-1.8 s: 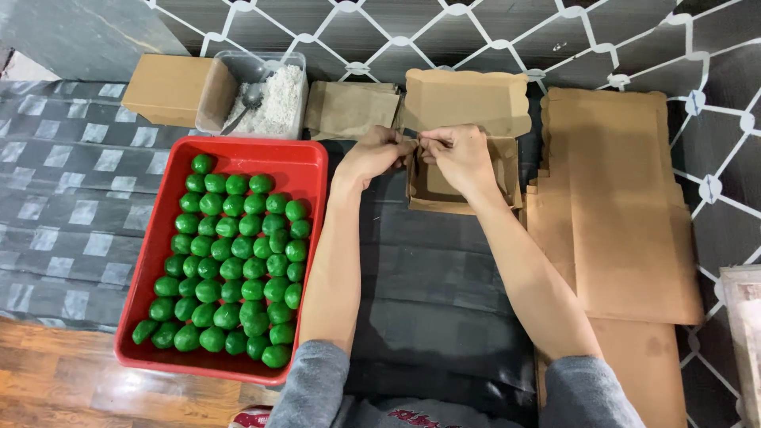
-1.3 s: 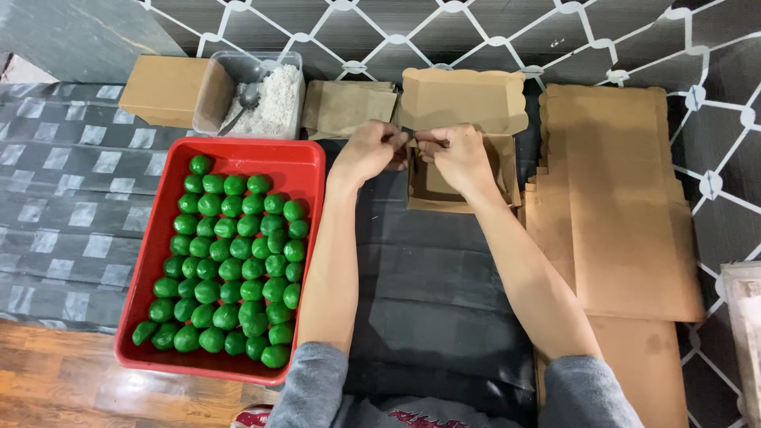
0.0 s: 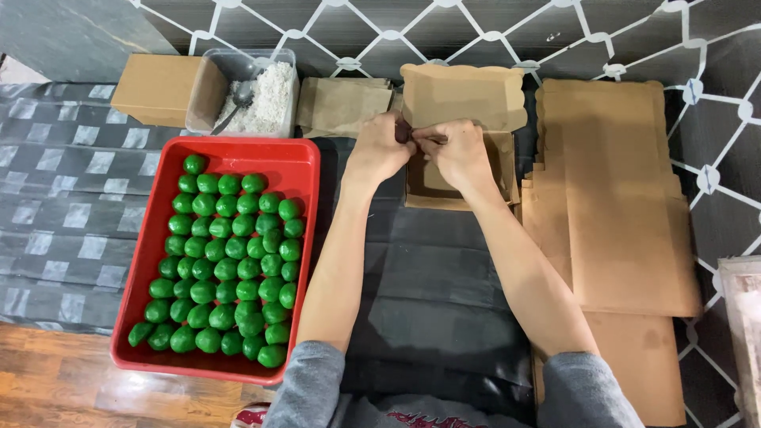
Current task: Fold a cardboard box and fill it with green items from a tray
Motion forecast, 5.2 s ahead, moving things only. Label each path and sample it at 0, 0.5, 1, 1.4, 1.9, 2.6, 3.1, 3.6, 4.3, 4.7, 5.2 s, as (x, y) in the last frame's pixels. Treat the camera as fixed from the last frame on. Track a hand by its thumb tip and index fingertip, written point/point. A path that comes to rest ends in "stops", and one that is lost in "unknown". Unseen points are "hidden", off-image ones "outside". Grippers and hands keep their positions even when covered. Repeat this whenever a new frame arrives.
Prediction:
brown cardboard box with hinged lid: (461, 136) (463, 136) (461, 140) (455, 140) (459, 127) (468, 147) (482, 147) (478, 145) (479, 145) stops
left hand: (411, 140)/(409, 138) (416, 135)/(410, 134) (415, 143)/(407, 140) (408, 140)/(401, 129) (417, 87)/(403, 76) (414, 89)/(427, 84) (419, 101)/(424, 79) (417, 95)/(421, 74) (434, 104)/(424, 80) (434, 106)/(432, 94) (418, 98)/(416, 85)
right hand: (424, 143)/(414, 134) (425, 153)/(416, 140) (491, 145)/(520, 83) (500, 150)/(506, 62) (511, 106)/(552, 47) (474, 100)/(459, 77) (430, 104)/(438, 89) (438, 104)/(436, 87) (443, 102)/(444, 91) (441, 102)/(445, 93) (452, 127)/(449, 75)

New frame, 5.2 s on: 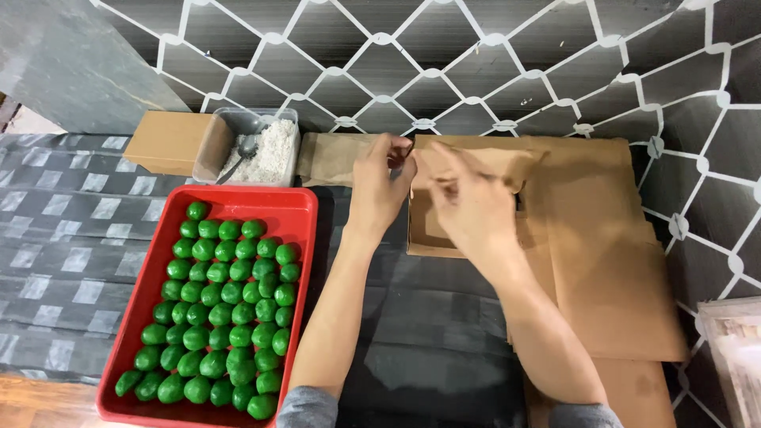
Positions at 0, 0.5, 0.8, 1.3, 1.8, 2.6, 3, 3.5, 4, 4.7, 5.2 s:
brown cardboard box with hinged lid: (466, 194) (463, 193) (457, 196) (447, 197) (439, 200) (432, 198) (435, 202) (431, 201) (452, 195) (447, 189) (447, 190)
brown paper liner sheet: (331, 158) (331, 158) (331, 158) (331, 158) (331, 158) (331, 158) (331, 158) (331, 158) (331, 158) (344, 156) (362, 138)
left hand: (409, 157)/(406, 147) (417, 154)/(412, 149) (405, 160)/(412, 140) (505, 189)/(502, 173) (469, 174)/(466, 161) (469, 173)/(473, 166) (480, 174)/(472, 163) (469, 172)/(465, 175) (446, 165)/(456, 138) (378, 180)/(362, 170) (354, 142)/(354, 148)
right hand: (439, 183)/(435, 140) (538, 157)/(514, 137) (520, 162)/(516, 133) (507, 169)/(494, 141) (501, 167)/(498, 140) (490, 166)/(494, 141) (488, 168)/(492, 151) (481, 178)/(483, 151) (519, 152)/(509, 121) (501, 160)/(508, 124) (508, 153)/(510, 118)

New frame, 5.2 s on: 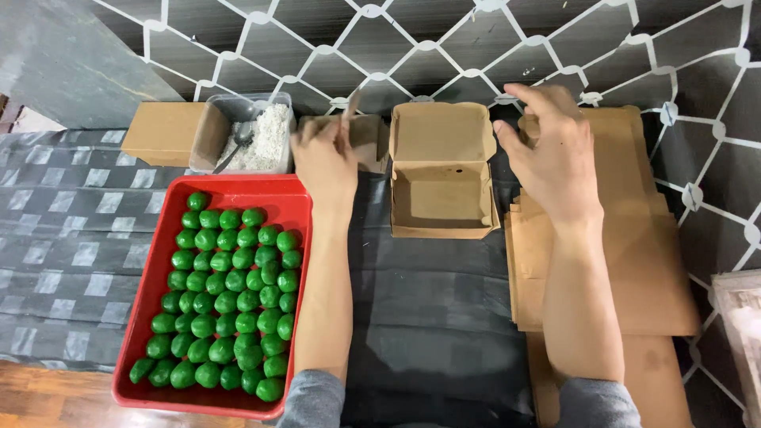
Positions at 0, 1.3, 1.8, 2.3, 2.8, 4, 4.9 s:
brown paper liner sheet: (350, 119) (446, 195) (450, 193) (447, 195) (445, 199) (440, 205) (434, 205)
left hand: (345, 124)/(346, 130) (395, 184)/(386, 148) (396, 166)/(391, 142) (409, 181)/(420, 164) (414, 179)/(389, 160) (391, 180)/(389, 175) (395, 179)/(392, 175)
right hand: (504, 128)/(504, 90) (477, 182)/(464, 160) (500, 168)/(486, 164) (483, 181)/(471, 170) (469, 183)/(468, 168) (395, 218)/(415, 205) (411, 195)/(443, 232)

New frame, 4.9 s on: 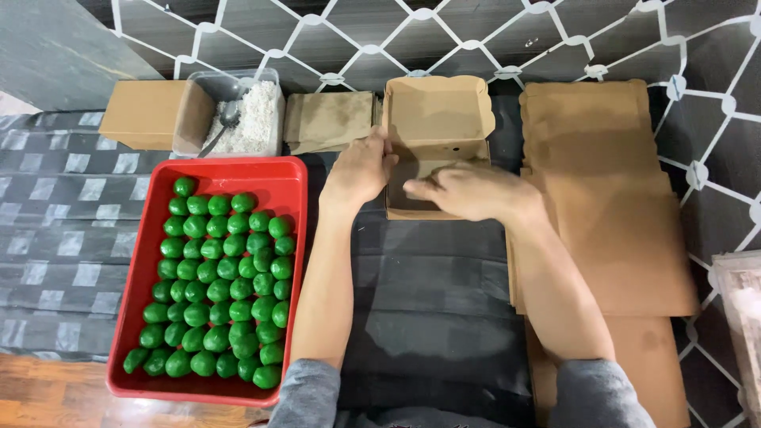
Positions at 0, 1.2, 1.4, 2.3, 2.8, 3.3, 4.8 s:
left hand: (392, 159)/(388, 155) (388, 160)/(388, 155) (391, 162)/(390, 155) (493, 203)/(457, 175) (500, 258)/(461, 206) (484, 266)/(460, 194) (197, 191)/(178, 174)
right hand: (408, 176)/(442, 214) (430, 156)/(426, 150) (480, 164)/(451, 154) (476, 105)/(508, 81) (455, 120)/(483, 90) (455, 120)/(480, 89) (456, 126)/(485, 87)

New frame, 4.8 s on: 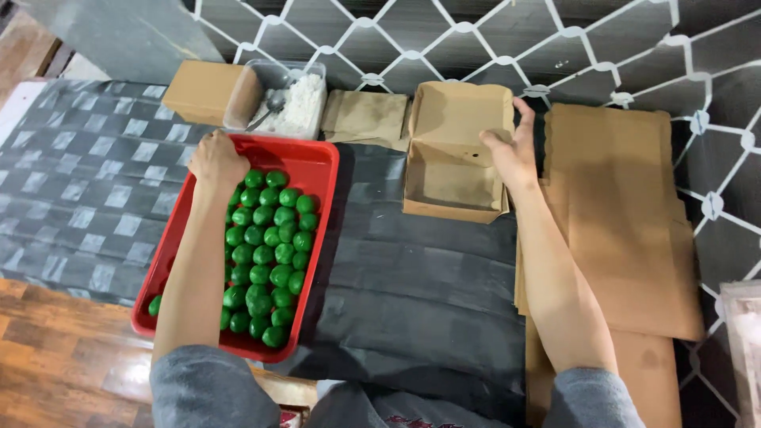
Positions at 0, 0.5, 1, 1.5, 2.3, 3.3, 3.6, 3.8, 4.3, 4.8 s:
glossy green ball: hidden (227, 149) (434, 174) hidden hidden hidden hidden hidden (417, 166) (417, 166)
left hand: (236, 162)/(222, 145) (238, 156)/(224, 142) (431, 190)/(438, 173) (430, 187)/(450, 164) (431, 182)/(435, 192) (421, 161)/(436, 162) (422, 179)/(438, 174) (430, 154)/(433, 139) (283, 183)/(275, 170) (288, 181)/(287, 163)

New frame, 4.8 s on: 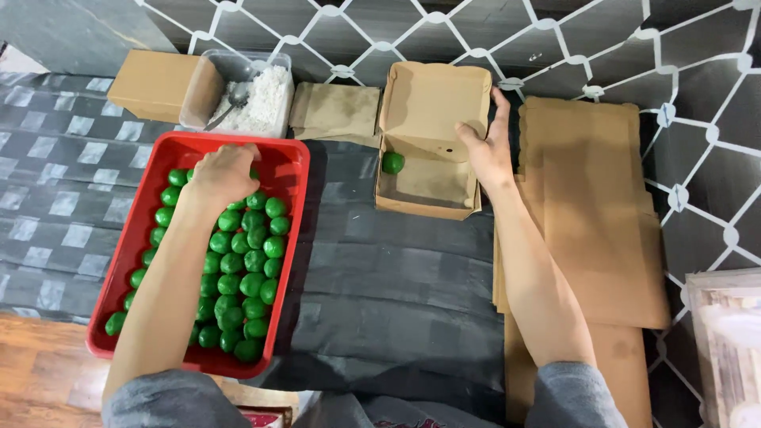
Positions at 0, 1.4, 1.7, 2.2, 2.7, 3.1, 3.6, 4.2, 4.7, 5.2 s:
glossy green ball: (252, 175) hidden hidden (413, 166) stops
glossy green ball: (220, 180) (220, 180) (220, 180) (220, 180) (228, 179) (291, 175) (390, 169) (418, 169) (435, 169) (435, 169)
left hand: (257, 181)/(255, 161) (413, 176)/(416, 171) (411, 172)/(421, 161) (220, 174)/(208, 163) (236, 186)/(233, 166) (246, 184)/(239, 162) (395, 191)/(404, 155) (431, 182)/(448, 165) (429, 173)/(432, 155) (184, 165)/(182, 167)

